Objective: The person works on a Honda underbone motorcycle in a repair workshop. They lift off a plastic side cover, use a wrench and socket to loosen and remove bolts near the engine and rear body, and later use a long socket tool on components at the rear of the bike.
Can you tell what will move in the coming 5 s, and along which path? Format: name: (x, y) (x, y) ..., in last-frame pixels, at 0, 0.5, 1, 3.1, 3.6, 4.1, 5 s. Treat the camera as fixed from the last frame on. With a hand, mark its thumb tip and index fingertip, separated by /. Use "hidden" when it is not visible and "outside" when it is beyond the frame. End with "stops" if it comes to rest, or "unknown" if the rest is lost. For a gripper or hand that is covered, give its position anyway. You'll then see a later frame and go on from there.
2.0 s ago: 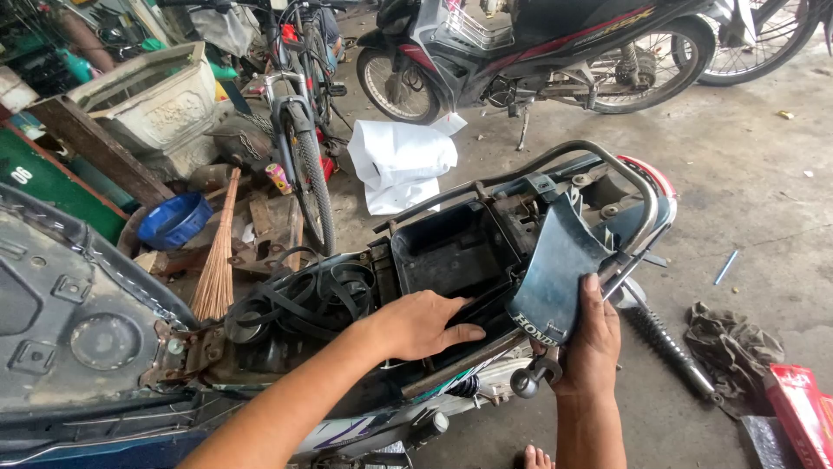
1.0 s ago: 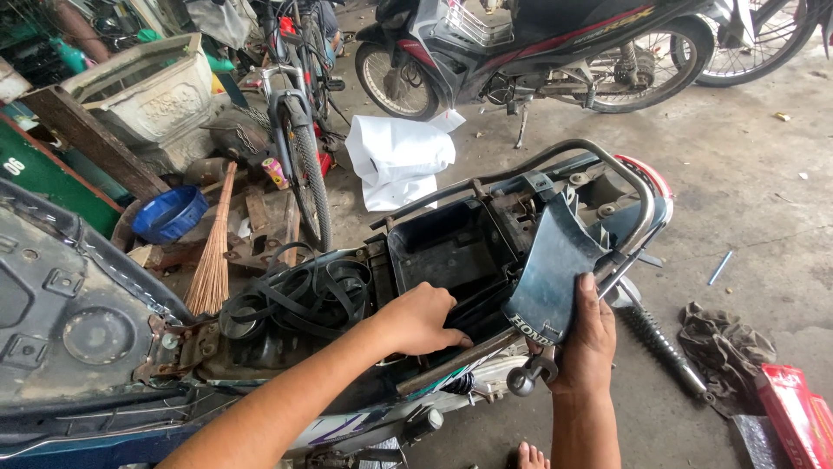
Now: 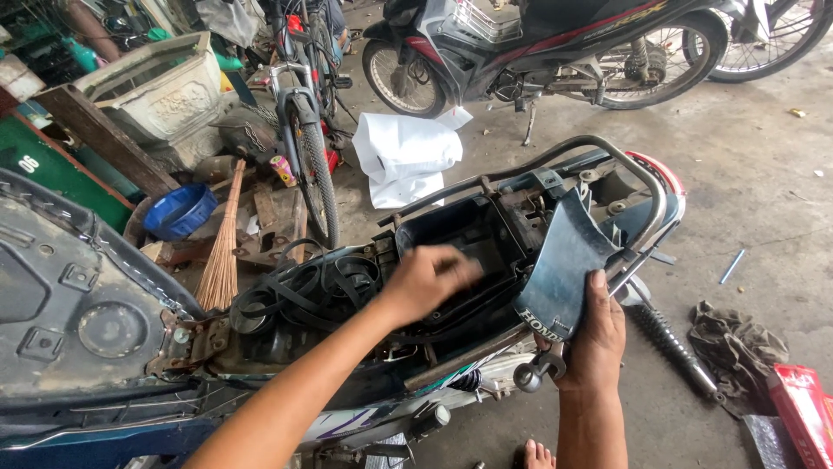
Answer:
blue plastic Honda cover: (564, 267) (559, 270) (561, 267) (425, 265) (414, 379) (345, 432) outside
long socket tool with ring end: (547, 361) (546, 364) (544, 361) (517, 297) (512, 354) hidden hidden
larger combination wrench: (553, 360) (552, 365) (550, 361) (490, 295) (477, 368) (387, 388) outside
smaller combination wrench: hidden hidden hidden (483, 280) hidden hidden outside
left hand: (479, 288)/(469, 273) (466, 246)/(431, 258) (479, 279)/(485, 242) outside/(376, 462) unknown
right hand: (600, 274)/(565, 273) (597, 277)/(568, 273) (596, 276)/(565, 272) (478, 289)/(481, 291) (466, 382)/(469, 373) (388, 413)/(402, 408) outside

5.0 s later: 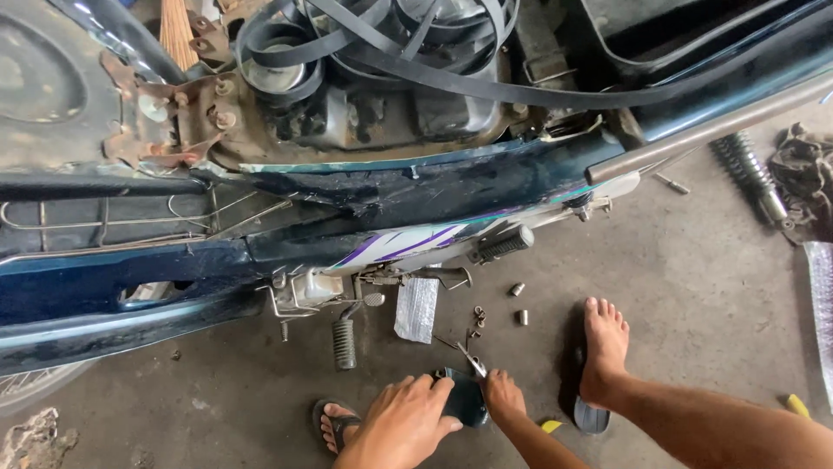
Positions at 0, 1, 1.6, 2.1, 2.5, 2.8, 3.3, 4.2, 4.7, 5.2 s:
long socket tool with ring end: hidden (463, 364) (371, 367) (351, 413) (348, 389) (350, 372) (323, 361) (328, 357) (325, 360) (325, 371)
larger combination wrench: (474, 363) (486, 389) stops
smaller combination wrench: (470, 363) (521, 377) stops
left hand: (456, 424)/(442, 391) (414, 393)/(417, 355) (348, 351)/(351, 336) (292, 311)/(306, 306) (297, 302)/(303, 299) (323, 286)/(325, 286) (305, 275)/(311, 273) (315, 286)/(316, 286) (310, 291)/(306, 291) (306, 296)/(308, 297)
right hand: (483, 381)/(494, 379) (440, 367)/(438, 373) (356, 338)/(350, 344) (333, 395)/(333, 408) (328, 369)/(330, 382) (340, 348)/(339, 367) (314, 328)/(310, 348) (322, 334)/(320, 346) (319, 341)/(323, 349) (313, 345)/(313, 351)

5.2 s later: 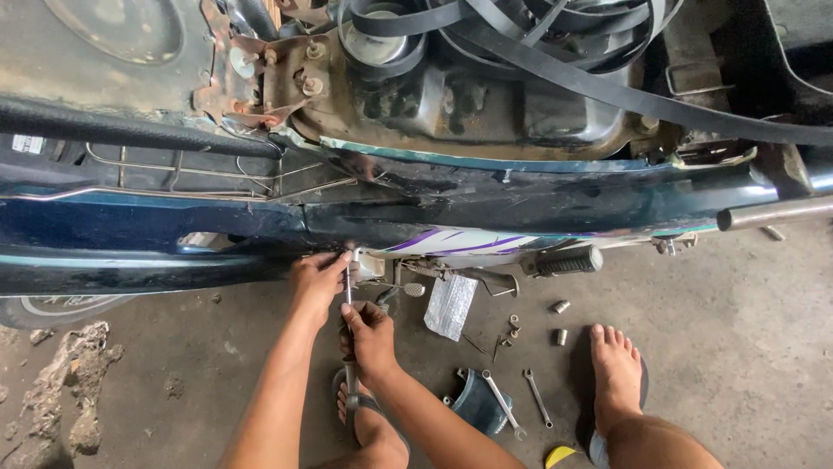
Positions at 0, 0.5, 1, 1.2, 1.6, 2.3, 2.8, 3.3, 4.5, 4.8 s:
long socket tool with ring end: (350, 336) (345, 340) (343, 337) (341, 340) (341, 344) (371, 312) (422, 369) (542, 336) (523, 332) (528, 319)
left hand: (349, 255)/(351, 256) (351, 256)/(342, 256) (346, 255)/(344, 256) (346, 255)/(347, 254) (343, 267)/(346, 262) (339, 252)/(334, 250) (430, 354)/(425, 333) (453, 370)/(454, 328) (458, 374)/(461, 332) (459, 371)/(460, 326)
right hand: (344, 307)/(343, 313) (344, 306)/(342, 315) (343, 304)/(340, 315) (338, 304)/(341, 314) (342, 302)/(336, 313) (350, 308)/(352, 326) (448, 317)/(429, 336) (533, 342)/(537, 340) (518, 334)/(526, 334) (527, 317)/(531, 314)

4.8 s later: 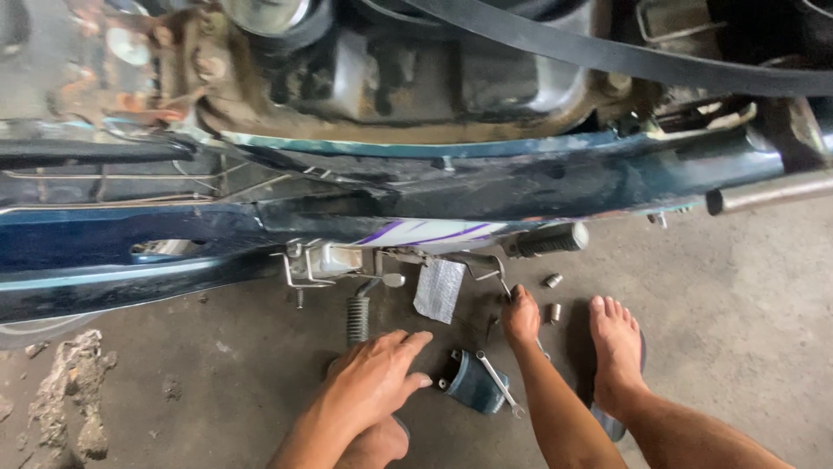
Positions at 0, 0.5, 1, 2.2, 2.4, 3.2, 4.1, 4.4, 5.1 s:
long socket tool with ring end: (513, 302) (511, 293) (507, 292) (520, 282) (445, 326) (409, 348) (378, 337) (362, 334) (346, 336)
left hand: (426, 380)/(426, 329) (417, 379)/(417, 332) (297, 262)/(270, 244) (340, 285)/(332, 264) (381, 290)/(377, 274) (341, 248)/(355, 249) (333, 249)/(338, 248) (337, 245)/(342, 243) (347, 251)/(348, 246)
right hand: (512, 300)/(516, 297) (508, 297)/(509, 294) (507, 297)/(516, 296) (500, 284)/(504, 296) (435, 291)/(431, 290) (356, 290)/(373, 305) (344, 281)/(352, 302) (341, 272)/(347, 290) (333, 270)/(333, 284)

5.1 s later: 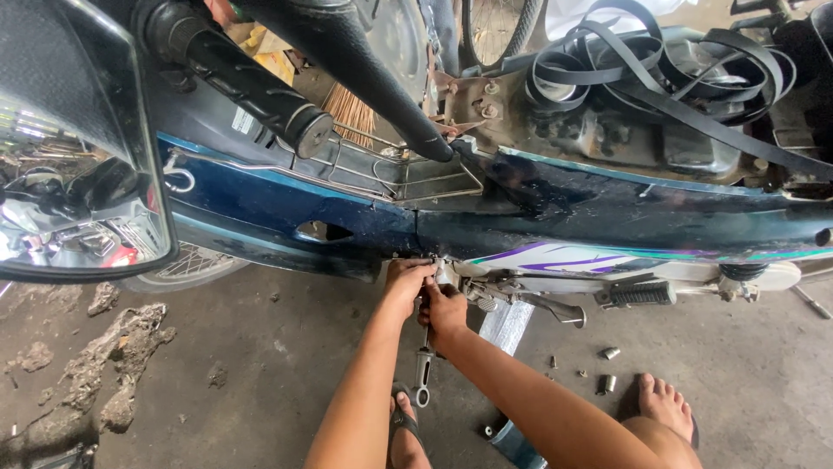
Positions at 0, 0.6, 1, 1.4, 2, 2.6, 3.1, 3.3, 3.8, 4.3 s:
long socket tool with ring end: (427, 336) (426, 337) (422, 334) (425, 336) (424, 334) (426, 334) (425, 335) (428, 340) (438, 338) (452, 358)
left hand: (434, 268)/(432, 265) (431, 265)/(426, 260) (429, 265)/(428, 263) (431, 264)/(428, 263) (433, 263)/(435, 270) (430, 258)/(430, 259) (423, 249)/(410, 245) (422, 251)/(410, 233) (427, 260)/(409, 265) (436, 255)/(428, 258)
right hand: (429, 277)/(424, 289) (429, 275)/(424, 285) (433, 273)/(425, 285) (428, 275)/(426, 286) (428, 275)/(424, 281) (430, 272)/(430, 280) (429, 268)/(426, 271) (428, 268)/(426, 265) (431, 260)/(426, 266) (456, 287)/(454, 299)

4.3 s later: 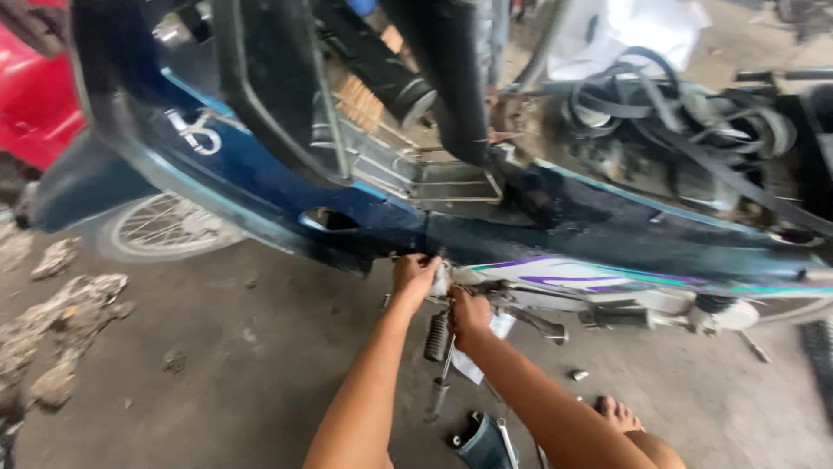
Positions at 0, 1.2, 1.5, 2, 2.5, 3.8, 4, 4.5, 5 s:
long socket tool with ring end: (448, 354) (596, 302) (590, 290) (580, 274) (575, 272) (575, 277) (578, 276) (581, 287) (574, 313)
right hand: (457, 288)/(454, 299) (662, 242)/(641, 217) (662, 229)/(630, 204) (649, 215)/(620, 195) (645, 215)/(616, 197) (652, 226)/(619, 210) (649, 227)/(619, 212) (644, 233)/(619, 235) (592, 255)/(589, 263)

